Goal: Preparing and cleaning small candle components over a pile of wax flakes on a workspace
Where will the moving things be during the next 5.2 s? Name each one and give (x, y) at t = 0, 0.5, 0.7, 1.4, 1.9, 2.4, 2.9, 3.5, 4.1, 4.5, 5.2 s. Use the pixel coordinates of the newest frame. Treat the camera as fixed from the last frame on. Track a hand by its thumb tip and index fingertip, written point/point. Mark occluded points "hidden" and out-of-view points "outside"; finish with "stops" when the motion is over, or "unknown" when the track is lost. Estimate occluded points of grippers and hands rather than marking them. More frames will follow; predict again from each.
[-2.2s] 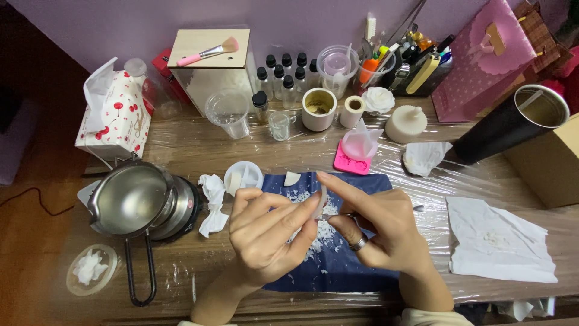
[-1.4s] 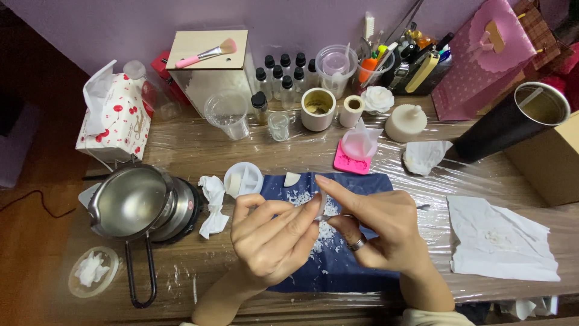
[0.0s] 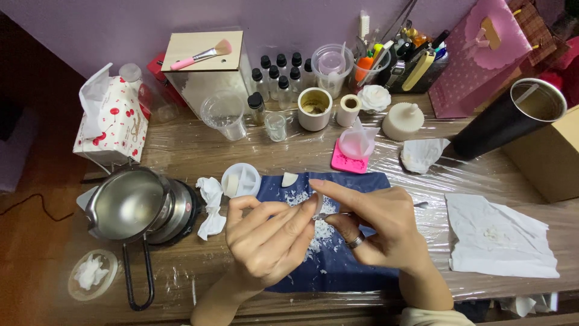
curved white wax piece: (318, 204) (318, 204) (318, 203) (314, 200) (317, 199) (314, 201) (316, 205) (309, 208) (304, 206) (308, 205) (311, 212)
thin metal carving tool: (345, 214) (345, 213) (346, 212) (339, 213) (341, 209) (342, 215) (344, 213) (324, 208) (330, 219) (334, 212) (331, 217)
left hand: (306, 211)/(314, 199) (308, 208)/(316, 198) (307, 208)/(315, 196) (303, 205)/(311, 194) (308, 204)/(313, 196) (304, 207)/(310, 195) (306, 208)/(314, 203) (312, 208)/(306, 211) (299, 215)/(305, 193) (309, 216)/(311, 189) (313, 223)/(312, 198)
right hand: (330, 214)/(317, 185) (337, 210)/(318, 185) (335, 209)/(319, 184) (326, 212)/(315, 178) (341, 211)/(318, 180) (322, 216)/(314, 178) (332, 211)/(314, 191) (348, 213)/(307, 196) (316, 220)/(309, 182) (324, 212)/(312, 181) (326, 214)/(310, 193)

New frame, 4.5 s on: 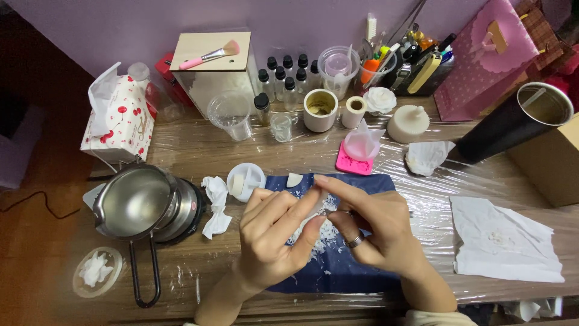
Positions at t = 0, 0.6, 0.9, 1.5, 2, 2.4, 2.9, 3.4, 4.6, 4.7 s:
curved white wax piece: (318, 204) (320, 211) (320, 213) (324, 205) (322, 210) (327, 209) (324, 216) (323, 208) (319, 219) (321, 212)
thin metal carving tool: (343, 212) (340, 216) (340, 217) (342, 203) (338, 214) (340, 207) (341, 222) (347, 218) (330, 218) (335, 208)
left hand: (318, 215)/(321, 188) (323, 222)/(322, 197) (323, 222)/(325, 199) (317, 220)/(326, 194) (324, 221)/(322, 199) (325, 219)/(330, 200) (324, 230)/(325, 212) (321, 226)/(325, 194) (328, 222)/(322, 218) (327, 222)/(325, 206)
right hand: (333, 212)/(322, 180) (335, 214)/(319, 192) (335, 211)/(317, 194) (351, 199)/(323, 182) (335, 213)/(317, 189) (349, 202)/(323, 189) (340, 218)/(318, 199) (329, 220)/(319, 179) (353, 219)/(314, 202) (362, 223)/(319, 189)

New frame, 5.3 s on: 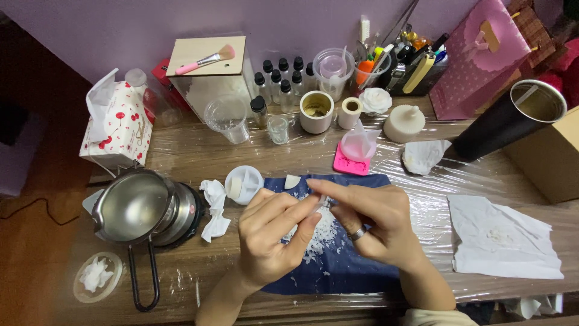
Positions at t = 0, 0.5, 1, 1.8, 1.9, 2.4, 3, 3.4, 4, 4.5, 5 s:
curved white wax piece: (316, 205) (292, 206) (311, 199) (298, 194) (300, 195) (300, 194) (321, 202) (305, 202) (303, 210) stops
thin metal carving tool: (331, 204) (314, 193) (324, 213) (334, 211) (337, 211) (343, 200) (343, 204) (336, 217) (312, 227) (313, 225) (314, 223)
left hand: (317, 212)/(319, 200) (305, 205)/(295, 206) (305, 205)/(316, 195) (294, 201)/(299, 193) (296, 201)/(301, 193) (286, 202)/(301, 184) (322, 205)/(317, 198) (303, 200)/(308, 195) (299, 209)/(306, 207) (303, 205)/(308, 205) (304, 206)/(309, 206)
right hand: (336, 203)/(312, 186) (332, 204)/(316, 179) (324, 217)/(327, 161) (330, 211)/(315, 208) (328, 210)/(319, 210) (335, 201)/(325, 192) (334, 206)/(333, 203) (328, 219)/(325, 220) (320, 225)/(314, 224) (328, 214)/(317, 221) (330, 213)/(318, 217)

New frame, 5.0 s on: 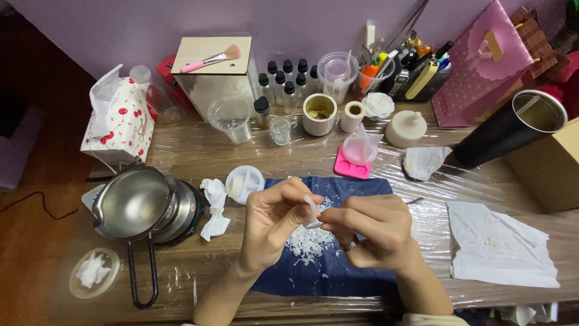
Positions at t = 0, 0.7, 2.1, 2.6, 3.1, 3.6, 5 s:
curved white wax piece: (311, 209) (310, 206) (334, 226) (317, 209) (325, 213) (331, 217) (332, 228)
thin metal carving tool: (318, 225) (326, 229) (352, 214) (327, 225) (334, 225) (341, 219) (350, 213)
left hand: (309, 207)/(313, 208) (308, 204)/(317, 198) (339, 226)/(342, 219) (315, 207)/(322, 200) (322, 214)/(322, 212) (331, 219)/(330, 215) (334, 223)/(333, 222)
right hand: (334, 216)/(322, 219) (336, 226)/(333, 226) (360, 211)/(357, 215) (337, 221)/(337, 228) (341, 220)/(342, 223) (348, 216)/(347, 218) (362, 213)/(352, 212)

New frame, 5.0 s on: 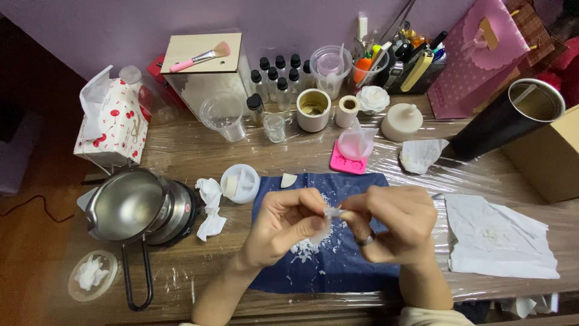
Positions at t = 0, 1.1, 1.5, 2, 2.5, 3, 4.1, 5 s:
curved white wax piece: (323, 227) (323, 228) (306, 213) (316, 217) (325, 234) (307, 223) (306, 220) (317, 218)
thin metal carving tool: (339, 212) (343, 213) (315, 232) (323, 229) (342, 216) (315, 239) (312, 240) (335, 224)
left hand: (324, 222)/(324, 221) (325, 225)/(326, 221) (304, 210)/(307, 205) (312, 219)/(312, 215) (328, 230)/(325, 225) (306, 220)/(307, 218) (305, 214)/(306, 213) (318, 219)/(317, 214)
right hand: (351, 211)/(343, 210) (353, 212)/(347, 212) (323, 227)/(325, 232) (333, 223)/(333, 226) (359, 209)/(349, 214) (329, 230)/(328, 238) (331, 230)/(324, 240) (347, 220)/(341, 223)

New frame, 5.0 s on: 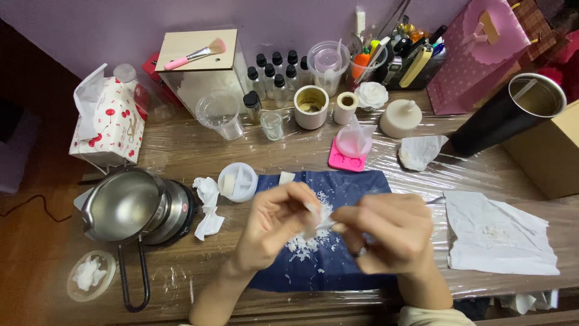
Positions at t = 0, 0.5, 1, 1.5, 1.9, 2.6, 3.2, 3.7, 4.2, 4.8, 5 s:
curved white wax piece: (314, 217) (307, 216) (297, 214) (310, 221) (315, 216) (303, 202) (298, 209) (297, 207) (280, 194) (308, 207) (303, 208)
thin metal carving tool: (332, 224) (318, 229) (316, 236) (320, 231) (344, 220) (332, 230) (336, 215) (340, 215) (339, 215) (315, 222) (311, 228)
left hand: (315, 218)/(314, 213) (307, 216)/(303, 216) (297, 208)/(298, 214) (311, 222)/(307, 221) (316, 212)/(316, 211) (299, 210)/(298, 200) (298, 215)/(295, 189) (301, 218)/(295, 204) (273, 194)/(270, 163) (303, 209)/(309, 197) (298, 211)/(302, 186)
right hand: (344, 219)/(338, 222) (334, 220)/(326, 226) (325, 233)/(326, 233) (332, 225)/(330, 227) (361, 216)/(347, 216) (343, 220)/(338, 224) (339, 212)/(337, 214) (337, 213)/(327, 206) (331, 216)/(327, 212) (318, 221)/(317, 222) (318, 222)/(318, 226)

